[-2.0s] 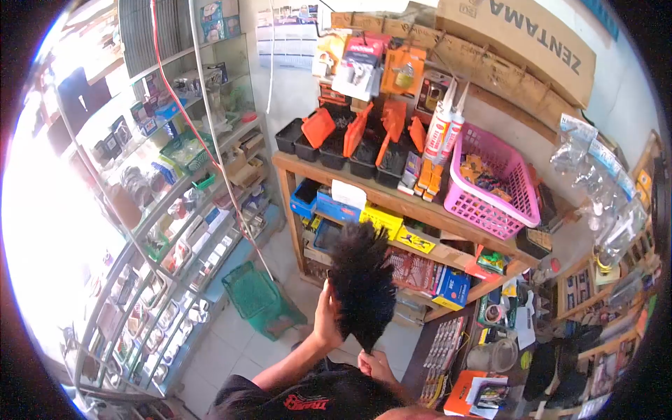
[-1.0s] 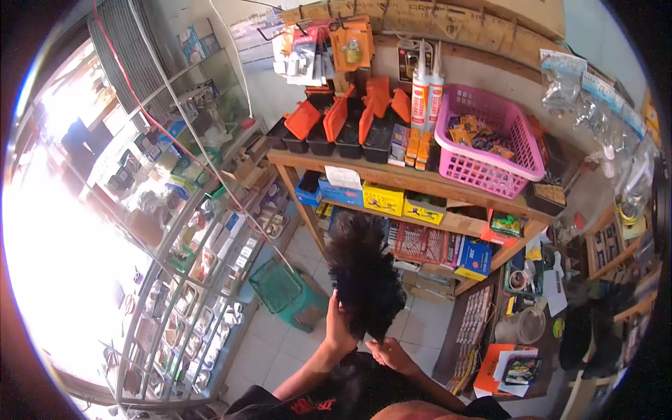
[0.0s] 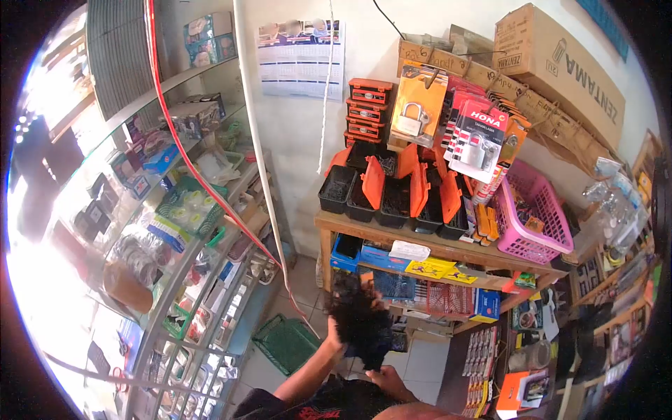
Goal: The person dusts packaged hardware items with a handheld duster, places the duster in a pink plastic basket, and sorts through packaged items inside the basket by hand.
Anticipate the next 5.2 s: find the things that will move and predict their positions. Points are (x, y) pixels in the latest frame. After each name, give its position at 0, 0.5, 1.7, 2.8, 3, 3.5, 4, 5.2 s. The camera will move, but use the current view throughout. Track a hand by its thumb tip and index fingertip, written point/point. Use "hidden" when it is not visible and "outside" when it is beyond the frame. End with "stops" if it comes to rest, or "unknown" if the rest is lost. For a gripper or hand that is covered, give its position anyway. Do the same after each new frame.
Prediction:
black feather duster: (361, 321) (360, 327) (398, 307) (417, 287) (426, 291) (422, 316) (422, 307) (380, 324)
orange padlock package: (364, 283) (339, 275) (396, 260) (466, 233) (470, 237) (484, 253) (454, 263) (435, 273)
left hand: (333, 294)/(369, 287) (319, 272)/(339, 252) (386, 254)/(400, 243) (453, 238)/(463, 222) (468, 239)/(477, 226) (463, 241)/(489, 236) (445, 255)/(459, 247) (410, 265)/(432, 250)
right hand: (367, 374)/(374, 381) (368, 374)/(377, 380) (410, 363)/(419, 371) (419, 351)/(425, 357) (423, 353)/(425, 359) (414, 362)/(412, 358) (415, 362)/(416, 346) (401, 368)/(413, 369)

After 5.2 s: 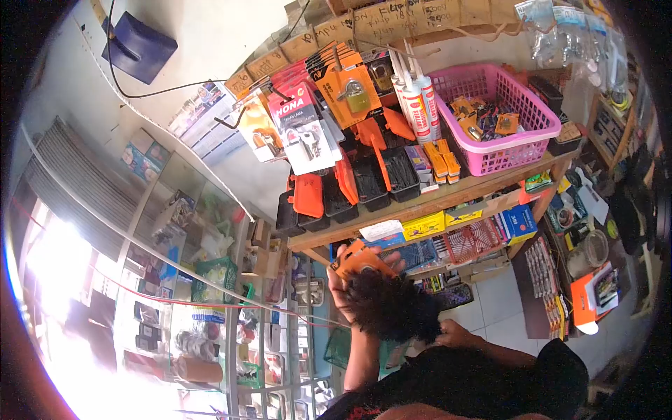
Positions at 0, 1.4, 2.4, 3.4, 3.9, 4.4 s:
black feather duster: (392, 308) (349, 283) (326, 275) (435, 262) (427, 275) (426, 272)
orange padlock package: (362, 265) hidden hidden hidden (447, 212) (416, 277)
left hand: (326, 271)/(349, 244) (298, 278)/(316, 250) (267, 286)/(295, 247) (429, 237)/(426, 216) (428, 229)/(435, 203) (390, 267)/(407, 242)
right hand: (430, 341)/(445, 336) (392, 331)/(396, 334) (377, 338)/(385, 333) (486, 315)/(488, 314) (483, 317)/(486, 315) (475, 322)/(478, 326)

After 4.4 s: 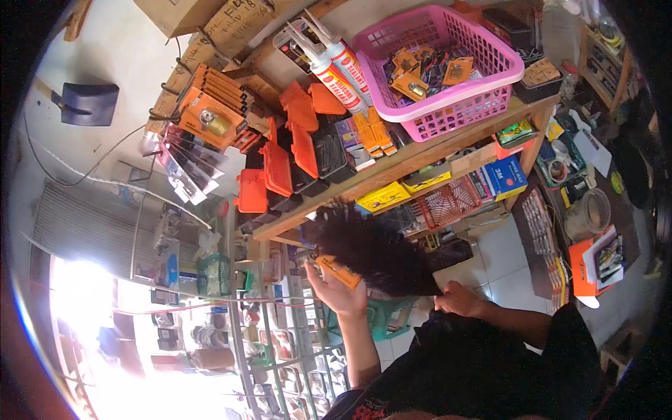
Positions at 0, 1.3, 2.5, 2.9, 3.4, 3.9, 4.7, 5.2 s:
black feather duster: (376, 253) (395, 297) (375, 254) (353, 248) (349, 251) (353, 240) (331, 252) (344, 284)
orange padlock package: (336, 272) hidden hidden hidden hidden (287, 240) hidden hidden
left hand: (305, 265)/(324, 236) (339, 295)/(347, 270) (321, 248)/(341, 234) (302, 235)/(316, 217) (290, 236)/(302, 220) (265, 234)/(286, 210) (255, 249)/(266, 229) (269, 290)/(282, 269)
right hand: (432, 306)/(439, 309) (460, 317)/(467, 323) (405, 302)/(418, 303) (389, 295)/(400, 294) (392, 291)/(400, 302) (399, 288)/(408, 300) (384, 282)/(400, 295) (397, 300)/(404, 310)

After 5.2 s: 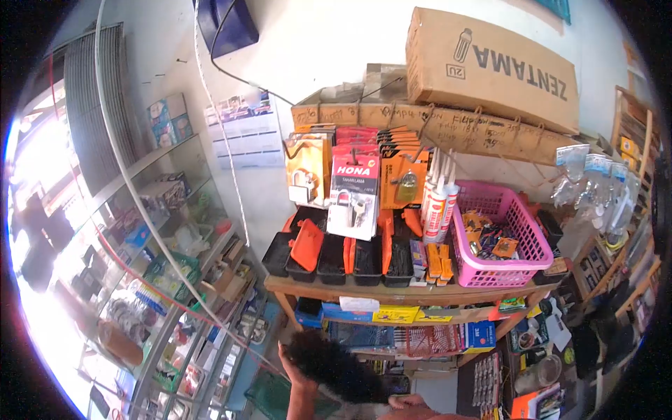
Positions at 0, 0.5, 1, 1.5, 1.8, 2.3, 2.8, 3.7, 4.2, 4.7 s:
black feather duster: (336, 370) (351, 379) (366, 375) (409, 341) (522, 238) (490, 237) (489, 239) (489, 239) (489, 239) (488, 229)
orange padlock package: hidden hidden (324, 370) (327, 362) (333, 363) (334, 364) (408, 290) (403, 193) (406, 188) (406, 188)
left hand: (278, 343)/(303, 330) (304, 350)/(333, 340) (307, 350)/(333, 339) (299, 349)/(330, 339) (308, 348)/(337, 340) (329, 356)/(330, 347) (407, 301)/(391, 267) (361, 360)/(364, 361) outside (308, 400)/(310, 400)
right hand: (390, 398)/(389, 409) (400, 417)/outside (411, 415)/outside (456, 390)/(453, 405) (525, 306)/(522, 303) (509, 240)/(512, 230) (411, 313)/(415, 288) (411, 185)/(404, 189) (392, 271)/(401, 238) (492, 254)/(500, 242)

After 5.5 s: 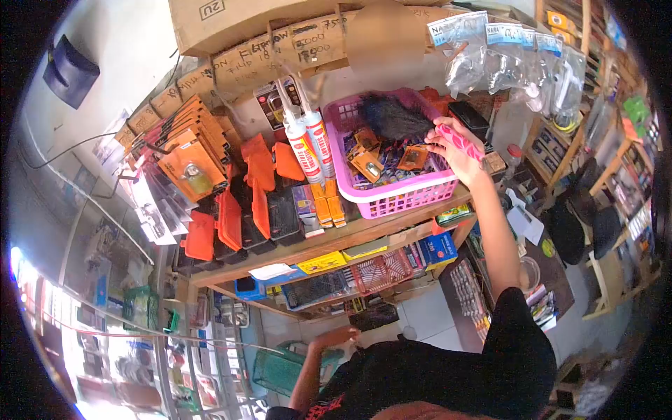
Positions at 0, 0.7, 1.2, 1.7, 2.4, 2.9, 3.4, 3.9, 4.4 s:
black feather duster: (399, 119) (442, 126) (440, 126) (436, 127) (434, 132) (419, 156) (360, 223) (294, 320) (298, 320)
small orange padlock package: (413, 159) (413, 159) hidden hidden (395, 100) (374, 328) (294, 308) (245, 325) (250, 329)
left hand: (354, 337)/(361, 334) (427, 141)/(417, 137) (427, 163)/(407, 151) (408, 161)/(398, 147) (411, 105)/(401, 101) (373, 334)/(379, 319) (272, 308)/(297, 293) (234, 318)/(243, 301) (240, 323)/(249, 308)
right hand: (458, 127)/(439, 121) (473, 129)/(463, 123) (470, 130)/(460, 122) (472, 130)/(459, 123) (470, 130)/(458, 125) (443, 252)/(443, 239) (394, 285)/(395, 301) (334, 348)/(335, 342) (337, 343)/(344, 348)

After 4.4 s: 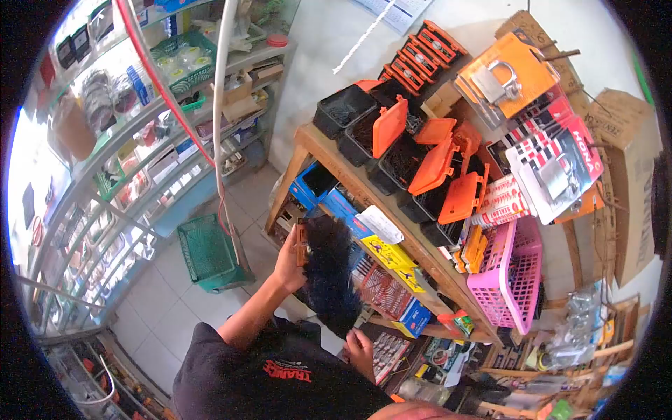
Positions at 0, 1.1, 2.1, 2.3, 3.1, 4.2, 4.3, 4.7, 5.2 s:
black feather duster: (332, 275) (333, 275) (350, 278) (338, 277) (315, 288) (308, 269) (307, 273) (293, 266) (307, 271)
small orange padlock package: (301, 244) (297, 240) (317, 247) (309, 249) (305, 224) (273, 236) (281, 223) (257, 223) (270, 227)
left hand: (299, 228)/(327, 227) (287, 219)/(311, 213) (312, 226)/(336, 225) (303, 224)/(336, 222) (278, 213)/(319, 201) (267, 235)/(302, 223) (250, 223)/(285, 206) (236, 224)/(271, 204) (246, 218)/(283, 201)
right hand: (348, 333)/(346, 340) (356, 330)/(356, 341) (359, 335)/(358, 349) (356, 334)/(355, 349) (333, 340)/(334, 351) (330, 320)/(329, 333) (329, 325)/(330, 335) (323, 325)/(323, 338) (323, 326)/(325, 339)

